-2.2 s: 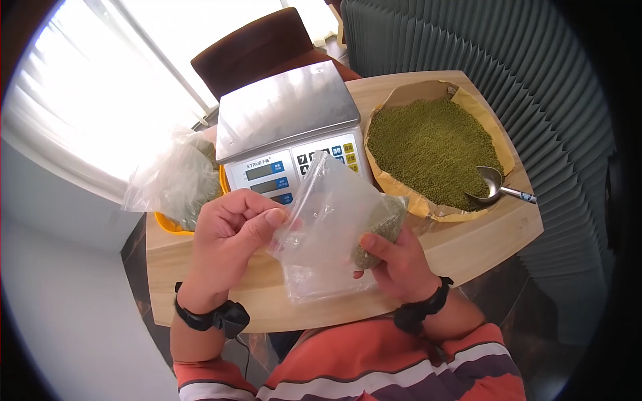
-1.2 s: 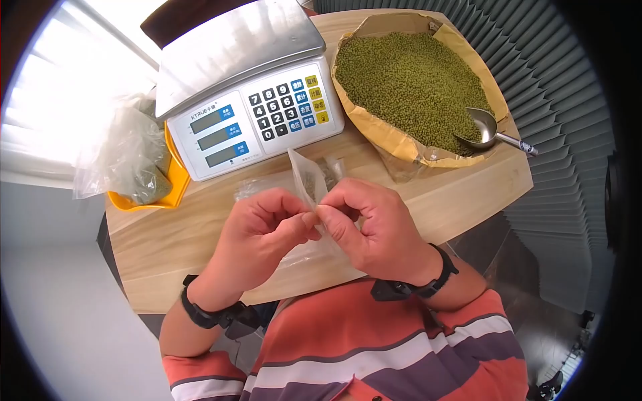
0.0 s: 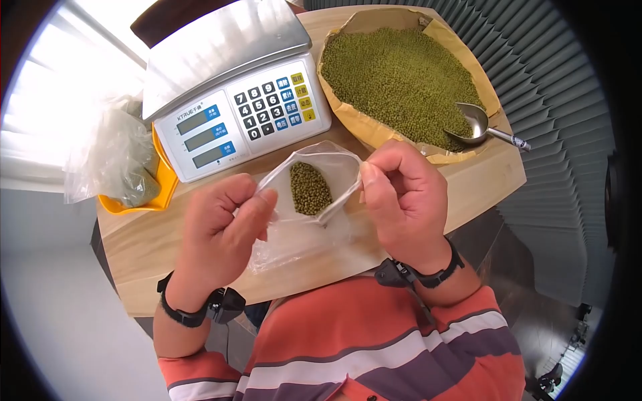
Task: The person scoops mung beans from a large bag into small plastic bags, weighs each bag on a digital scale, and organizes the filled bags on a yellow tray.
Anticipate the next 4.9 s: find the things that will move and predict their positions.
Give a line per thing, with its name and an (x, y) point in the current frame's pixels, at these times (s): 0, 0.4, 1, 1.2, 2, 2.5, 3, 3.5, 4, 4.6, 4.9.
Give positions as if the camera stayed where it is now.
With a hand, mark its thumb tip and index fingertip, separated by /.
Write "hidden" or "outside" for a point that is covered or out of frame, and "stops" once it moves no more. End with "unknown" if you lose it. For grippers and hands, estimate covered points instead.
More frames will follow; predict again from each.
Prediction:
clear zip bag for mung beans: (311, 186) (349, 192) (425, 106) (483, 59) (456, 37) (463, 36) (467, 39) (464, 43) (472, 39) (465, 48) (477, 42)
left hand: (267, 191)/(258, 222) (278, 161)/(323, 190) (202, 176)/(224, 201) (200, 184)/(210, 202) (183, 202)/(208, 206) (187, 203)/(212, 207) (189, 203)/(212, 208) (189, 204)/(211, 209) (190, 204)/(215, 209) (193, 208)/(215, 211) (193, 210)/(216, 211)
right hand: (360, 172)/(367, 182) (396, 152)/(364, 137) (493, 112)/(461, 79) (521, 63)/(521, 40) (465, 17)/(463, 4) (470, 14)/(470, 3) (486, 12)/(479, 9) (482, 15)/(476, 12) (488, 6)/(485, 1) (473, 14)/(479, 17) (488, 7)/(493, 15)

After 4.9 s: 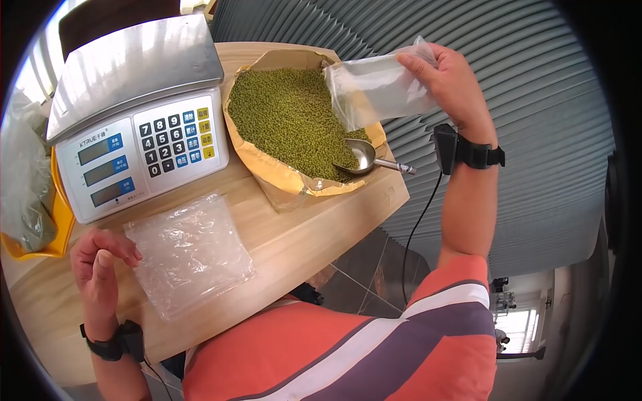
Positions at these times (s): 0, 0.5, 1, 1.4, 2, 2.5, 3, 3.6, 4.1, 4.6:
clear zip bag for mung beans: (379, 87) (376, 88) (366, 99) (365, 109) (341, 80) (345, 76) (351, 77) (346, 80) (346, 82) (353, 78)
left hand: (103, 255)/(122, 257) (100, 253)/(118, 255) (210, 141)/(208, 151) (327, 71)/(319, 89) (279, 55)/(293, 60) (275, 54)/(296, 56) (279, 64)/(304, 65) (278, 74)/(306, 74) (275, 84)/(299, 86) (282, 83)/(299, 90)
right hand: (399, 59)/(400, 64) (404, 71)/(399, 66) (410, 94)/(402, 73) (427, 97)/(399, 94) (424, 95)/(391, 90) (407, 104)/(402, 92) (418, 98)/(416, 91) (414, 97)/(408, 100) (415, 98)/(412, 107) (422, 97)/(419, 107)

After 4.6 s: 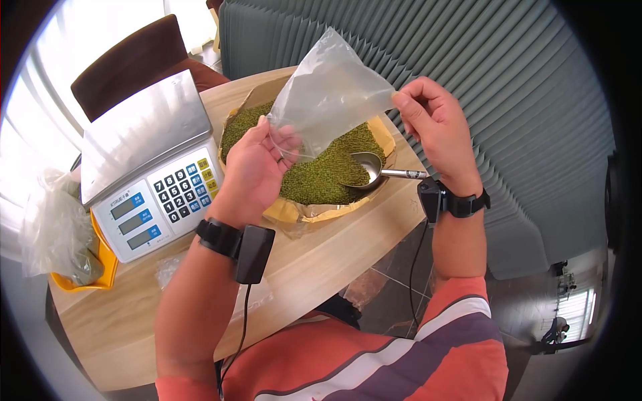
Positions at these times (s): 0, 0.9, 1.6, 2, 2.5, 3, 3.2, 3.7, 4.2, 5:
clear zip bag for mung beans: (326, 95) (339, 105) (268, 186) (208, 283) (213, 284) stops
clear zip bag for mung beans: hidden hidden hidden hidden hidden hidden hidden (57, 263) (57, 263) (69, 257)
left hand: (262, 121)/(281, 122) (256, 97)/(256, 99) (187, 184)/(191, 145) (156, 270)/(153, 240) (160, 285)/(141, 252) (213, 308)/(202, 271) (214, 309)/(202, 270) (178, 302)/(165, 273) (56, 248)/(53, 236) (61, 231)/(58, 231)
right hand: (396, 96)/(398, 108) (440, 102)/(437, 111) (373, 185)/(375, 190) (266, 291)/(269, 289) (274, 279)/(275, 270) (257, 289)/(228, 264) (252, 287)/(224, 268) (258, 290)/(233, 281) (261, 288)/(245, 280) (268, 291)/(254, 285)

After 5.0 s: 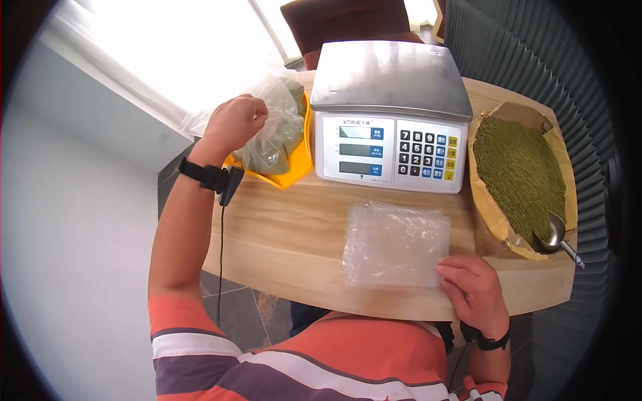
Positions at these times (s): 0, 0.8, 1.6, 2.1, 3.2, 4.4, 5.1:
clear zip bag for mung beans: (265, 140) (259, 129) (564, 240) (569, 194) (568, 159) (571, 177) (588, 185)
left hand: (263, 115)/(257, 113) (234, 107)/(236, 112) (585, 161)/(560, 144) (565, 141)/(553, 93) (380, 210)/(384, 206) (400, 205)/(409, 196) (585, 137)/(578, 131)
right hand: (446, 283)/(443, 271) (452, 282)/(452, 271) (529, 233)/(495, 181) (597, 227)/(589, 205) (584, 124)/(582, 128) (590, 151)/(588, 153) (596, 161)/(593, 160)

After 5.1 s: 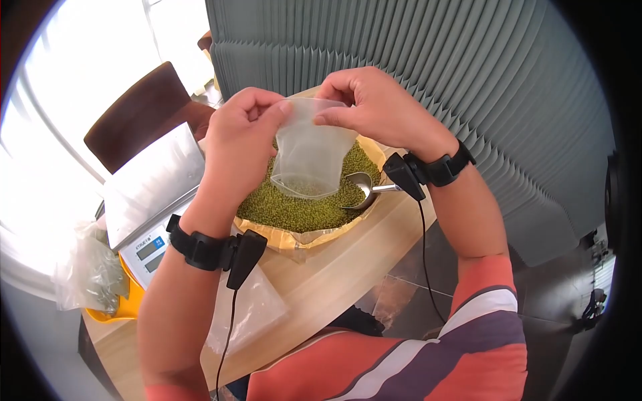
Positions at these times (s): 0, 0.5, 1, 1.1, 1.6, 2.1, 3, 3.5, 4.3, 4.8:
clear zip bag for mung beans: (311, 147) (298, 140) (297, 141) (297, 139) (302, 130) (306, 139) (314, 92) (313, 114) (310, 130) (306, 128)
left hand: (289, 109)/(284, 110) (256, 101)/(257, 106) (253, 104)/(254, 108) (252, 105)/(254, 110) (254, 106)/(253, 113) (261, 106)/(261, 111) (276, 151)/(278, 155) (271, 165)/(273, 165) (239, 122)/(247, 124) (232, 124)/(232, 121)
right hand: (318, 112)/(323, 112) (351, 99)/(347, 105) (347, 103)/(345, 108) (349, 100)/(348, 105) (340, 95)/(335, 87) (331, 98)/(324, 91) (383, 63)/(376, 71) (374, 70)/(368, 78) (375, 70)/(365, 75) (366, 96)/(360, 105)

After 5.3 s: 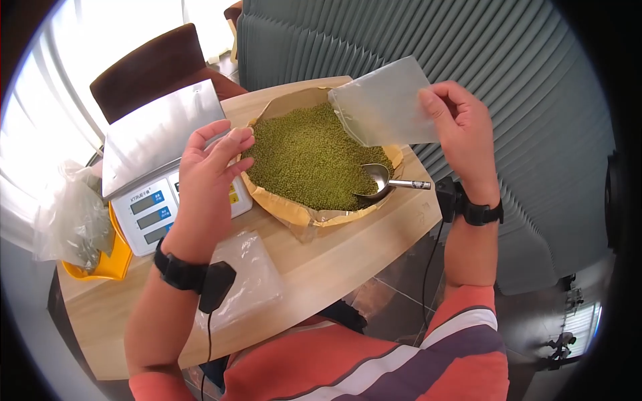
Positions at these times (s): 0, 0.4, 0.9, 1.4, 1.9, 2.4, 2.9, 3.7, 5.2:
clear zip bag for mung beans: (383, 103) (372, 112) (228, 277) stops
left hand: (232, 131)/(229, 125) (210, 203)/(208, 173) (175, 281)/(177, 285) (180, 287)/(174, 290) (222, 304)/(209, 262) (224, 305)/(208, 262) (205, 307)/(185, 266) (72, 224)/(66, 217) (42, 201)/(42, 202)
right hand: (423, 96)/(421, 101) (449, 114)/(436, 113) (271, 256)/(277, 262) (267, 276)/(267, 263) (251, 298)/(225, 262) (254, 298)/(226, 263) (271, 288)/(254, 272) (272, 281)/(263, 273) (257, 288)/(246, 272)

